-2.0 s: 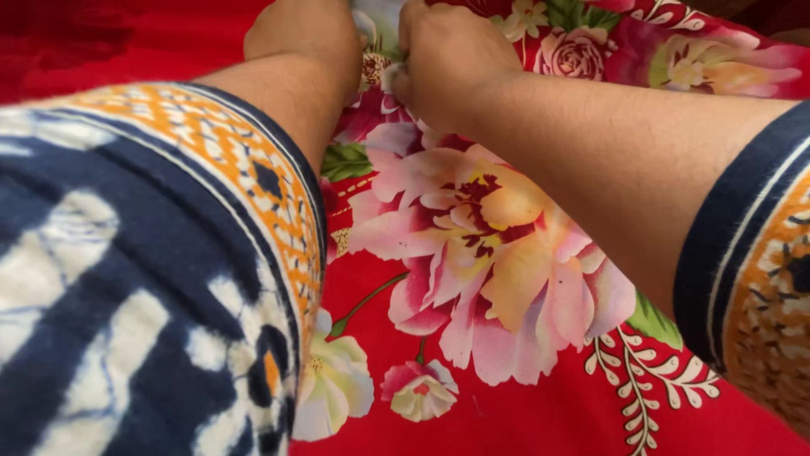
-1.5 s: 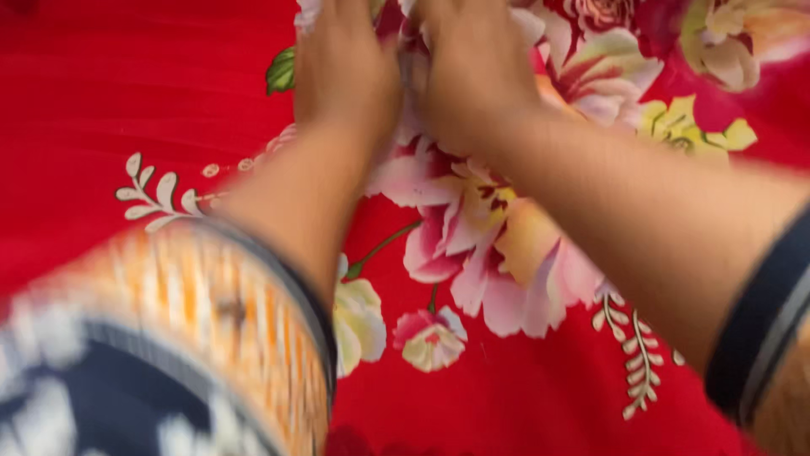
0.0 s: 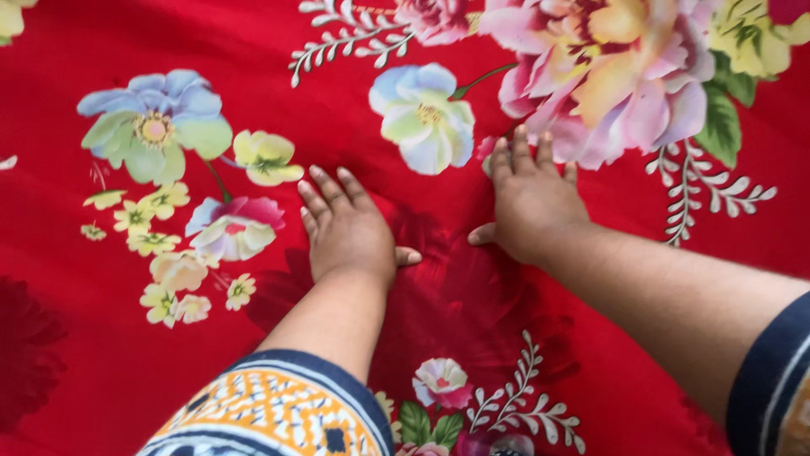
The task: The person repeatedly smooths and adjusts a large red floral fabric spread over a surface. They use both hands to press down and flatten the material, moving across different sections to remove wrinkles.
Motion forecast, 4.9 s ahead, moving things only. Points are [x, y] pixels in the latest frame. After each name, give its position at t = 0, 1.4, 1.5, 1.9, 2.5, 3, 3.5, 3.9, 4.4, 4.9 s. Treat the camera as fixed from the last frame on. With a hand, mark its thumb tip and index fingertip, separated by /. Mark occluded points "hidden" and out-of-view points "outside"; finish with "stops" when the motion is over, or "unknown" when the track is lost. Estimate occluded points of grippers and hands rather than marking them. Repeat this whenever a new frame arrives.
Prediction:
red floral bedsheet: [418, 215] [431, 278] [421, 280] [410, 272] [340, 185] [204, 157] [238, 190] [222, 194] [237, 204] [180, 157]
left hand: [417, 257]/[334, 167] [418, 247]/[331, 135] [414, 244]/[329, 133] [419, 248]/[332, 139] [321, 234]/[325, 168] [193, 86]/[174, 15] outside outside outside [170, 223]/[156, 175]
right hand: [471, 243]/[501, 137] [429, 264]/[475, 168] [422, 268]/[470, 167] [426, 254]/[470, 167] [404, 222]/[427, 198] [234, 110]/[273, 64] [268, 65]/[289, 62] [239, 128]/[254, 97] [239, 138]/[256, 107] [174, 242]/[188, 204]

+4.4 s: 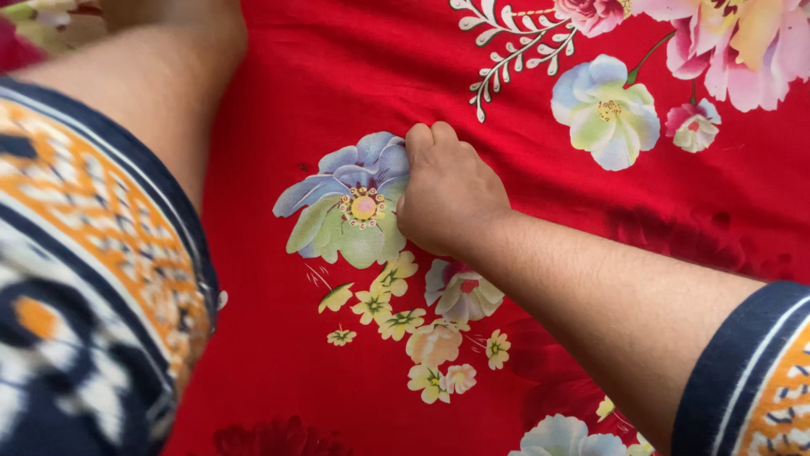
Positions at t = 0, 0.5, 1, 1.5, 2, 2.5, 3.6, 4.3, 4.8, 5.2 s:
red floral bedsheet: [405, 260] [378, 233] [372, 275] [328, 272] [303, 326] [273, 331] [54, 386] outside outside outside
left hand: outside [386, 302]/[362, 259] [344, 272]/[331, 272] [338, 376]/[252, 300] [334, 373]/[200, 261] [245, 315]/[117, 233] outside outside outside outside
right hand: [417, 193]/[421, 156] [410, 319]/[408, 277] [413, 297]/[420, 276] [387, 327]/[370, 285] [315, 286]/[279, 224] [327, 354]/[279, 237] outside outside outside outside

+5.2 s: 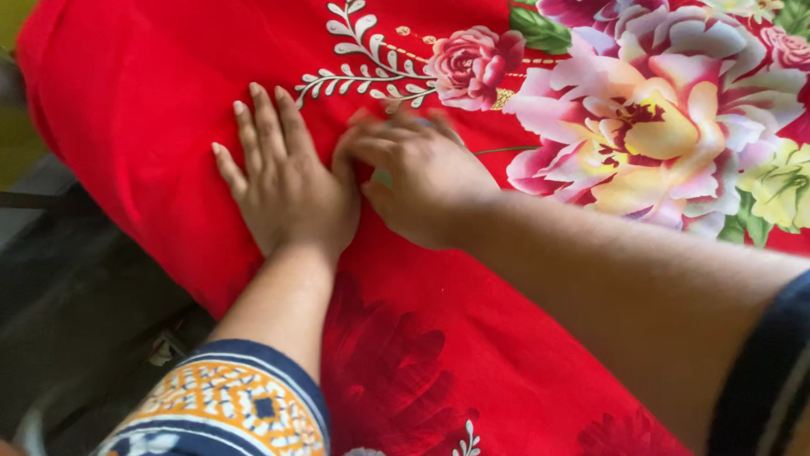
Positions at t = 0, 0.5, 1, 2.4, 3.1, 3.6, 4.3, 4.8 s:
red floral bedsheet: [468, 272] [435, 213] [413, 199] outside [362, 85] [363, 87] [379, 74] [382, 94]
left hand: [346, 142]/[269, 88] [336, 153]/[268, 100] [111, 46]/outside [260, 91]/[235, 38] [113, 18]/[81, 21] [137, 11]/[94, 3] [115, 83]/[75, 45] [38, 128]/[42, 146]
right hand: [375, 186]/[355, 127] [366, 159]/[360, 75] [374, 161]/[362, 71] outside outside outside outside outside

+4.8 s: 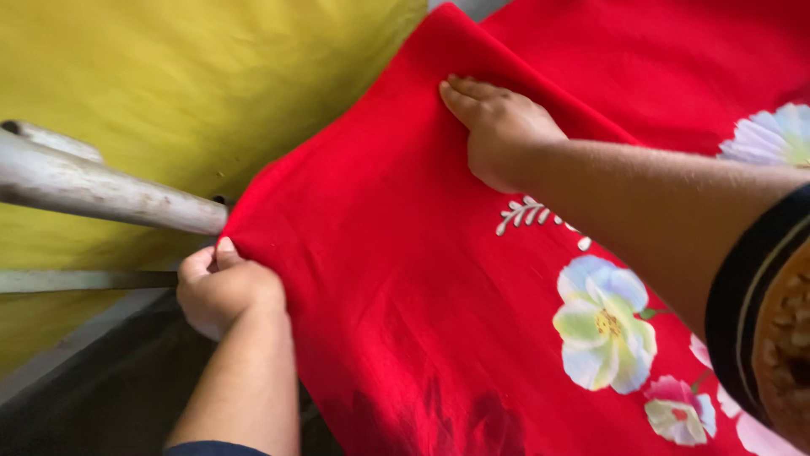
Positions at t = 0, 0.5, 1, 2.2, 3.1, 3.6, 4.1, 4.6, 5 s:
red floral bedsheet: [532, 234] [556, 277] [585, 256] outside outside outside outside outside outside
left hand: [231, 237]/[227, 248] [443, 241]/[364, 193] [475, 244]/[412, 197] outside outside outside outside outside outside
right hand: [494, 137]/[449, 86] [479, 201]/[468, 160] [537, 160]/[551, 123] outside outside outside outside outside outside

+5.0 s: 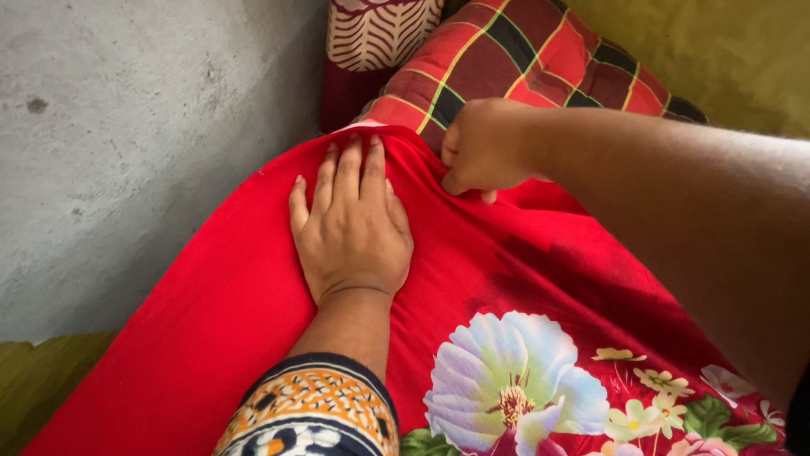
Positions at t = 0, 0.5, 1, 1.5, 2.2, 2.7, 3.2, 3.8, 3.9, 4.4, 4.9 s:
red floral bedsheet: [443, 304] [440, 291] [478, 292] [484, 272] [484, 245] [477, 232] [484, 226] [494, 232] [507, 237] [527, 242] [434, 225]
left hand: [388, 188]/[372, 143] [398, 189]/[389, 138] [441, 183]/[426, 141] [431, 203]/[420, 134] [434, 198]/[428, 134] [441, 194]/[430, 129] [444, 195]/[429, 127] [461, 171]/[475, 117] [486, 169]/[508, 109] [513, 156]/[520, 107] [516, 167]/[525, 113]
right hand: [455, 185]/[478, 186] [470, 146]/[462, 104] [451, 200]/[429, 146] [480, 172]/[453, 139] [509, 80]/[512, 59] [481, 70]/[506, 10] [490, 97]/[468, 7] [543, 131]/[578, 86] [541, 134]/[576, 87] [571, 93]/[567, 76] [572, 44]/outside

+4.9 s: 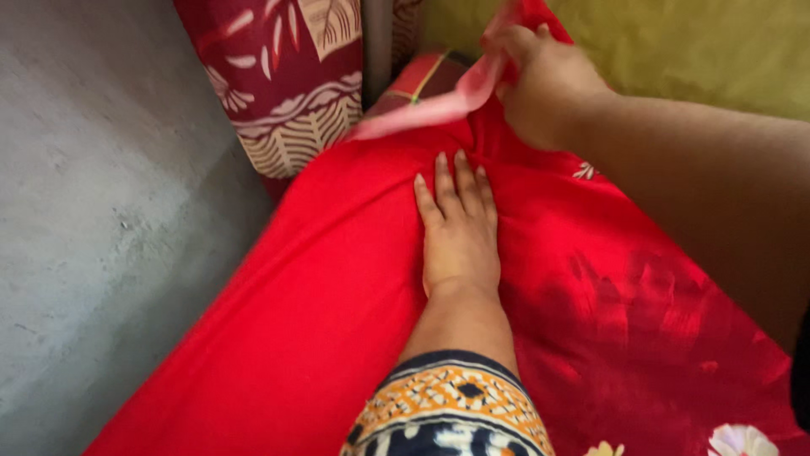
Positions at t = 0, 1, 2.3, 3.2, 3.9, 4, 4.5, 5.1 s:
red floral bedsheet: [405, 298] [505, 297] [506, 384] outside [197, 280] [182, 226] [173, 192] [204, 220]
left hand: [481, 223]/[479, 167] [474, 219]/[467, 164] outside/[510, 417] outside [312, 426]/[319, 334] [263, 325]/[280, 259] [245, 278]/[261, 216] [237, 298]/[239, 301]
right hand: [511, 93]/[502, 43] [501, 224]/[518, 120] [547, 413]/[548, 340] outside [381, 283]/[419, 224] [356, 189]/[379, 171] [275, 217]/[294, 164] [275, 315]/[279, 312]

